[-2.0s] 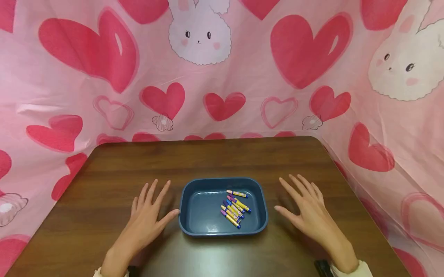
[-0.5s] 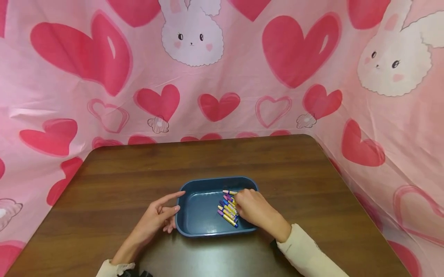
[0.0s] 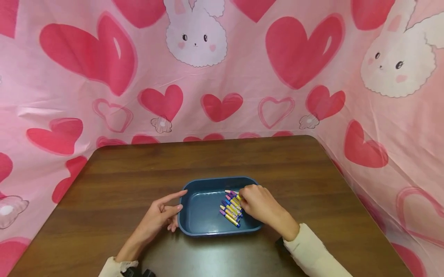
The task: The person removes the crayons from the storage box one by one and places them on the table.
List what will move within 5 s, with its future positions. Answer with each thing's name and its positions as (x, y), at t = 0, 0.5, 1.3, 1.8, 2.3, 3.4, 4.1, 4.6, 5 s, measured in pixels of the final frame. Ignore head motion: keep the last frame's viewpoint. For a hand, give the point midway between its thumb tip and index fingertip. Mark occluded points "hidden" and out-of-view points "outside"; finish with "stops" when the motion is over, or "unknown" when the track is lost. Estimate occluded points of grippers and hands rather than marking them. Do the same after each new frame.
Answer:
magenta crayon in yellow wrapper: (239, 198) (242, 198) (261, 189) (274, 193) (276, 204) stops
right hand: (242, 205) (241, 204) (262, 194) (275, 198) (277, 210) (278, 203) (258, 190) (235, 195) (237, 202)

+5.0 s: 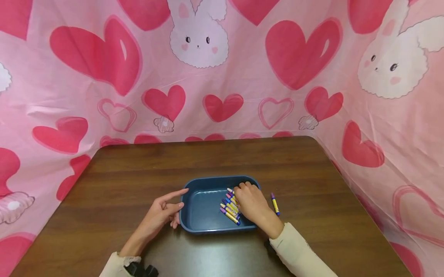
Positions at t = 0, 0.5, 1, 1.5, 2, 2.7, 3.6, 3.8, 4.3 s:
pale peach crayon in yellow wrapper: (234, 193) (234, 194) (235, 193) (235, 194) (234, 189) (242, 188) (271, 187) (276, 189) (278, 200)
right hand: (238, 200) (238, 199) (239, 198) (238, 198) (234, 193) (242, 192) (273, 192) (277, 194) (281, 204)

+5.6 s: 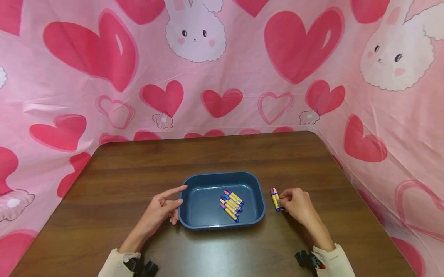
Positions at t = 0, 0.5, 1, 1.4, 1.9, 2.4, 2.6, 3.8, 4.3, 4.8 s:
violet crayon in yellow wrapper: (236, 197) (236, 197) (236, 197) (236, 197) (236, 197) (233, 196) (232, 195) (233, 193) (237, 191) (252, 190)
right hand: (280, 203) (282, 201) (273, 184) (251, 180) (234, 189) (235, 196) (238, 199) (238, 198) (240, 194) (255, 192)

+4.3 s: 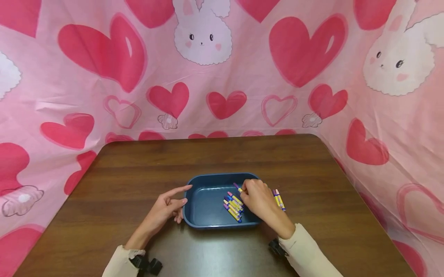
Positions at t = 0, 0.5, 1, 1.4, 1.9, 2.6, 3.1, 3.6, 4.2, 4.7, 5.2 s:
violet crayon in yellow wrapper: (241, 191) (256, 189) (281, 185) (285, 194) (284, 199) stops
right hand: (244, 194) (258, 192) (285, 188) (289, 198) (288, 202) (286, 202) (287, 200) (289, 191) (269, 179) (245, 186) (237, 201)

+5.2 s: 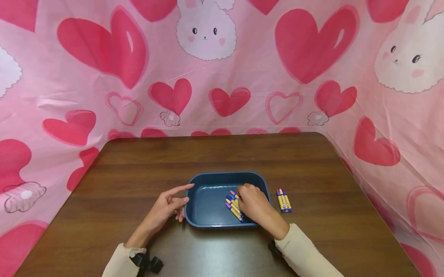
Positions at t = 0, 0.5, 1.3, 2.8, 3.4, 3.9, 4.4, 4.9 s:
pink crayon in yellow wrapper: (237, 197) (237, 198) (238, 197) (255, 191) (286, 184) (292, 196) (291, 200) (291, 199)
right hand: (239, 201) (240, 204) (241, 204) (256, 195) (289, 188) (294, 201) stops

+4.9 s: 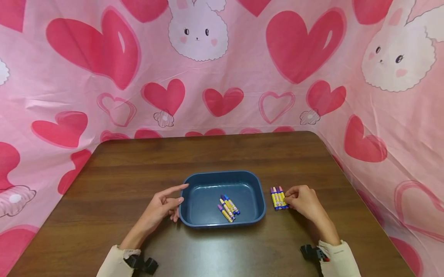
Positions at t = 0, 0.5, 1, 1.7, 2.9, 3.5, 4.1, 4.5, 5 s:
blue crayon in yellow wrapper: (232, 205) (232, 205) (232, 205) (232, 205) (230, 202) (232, 202) (235, 196) (238, 191) (239, 189)
right hand: (286, 201) (287, 200) (286, 197) (255, 183) (231, 206) (233, 207) (235, 200) (236, 193) (237, 191)

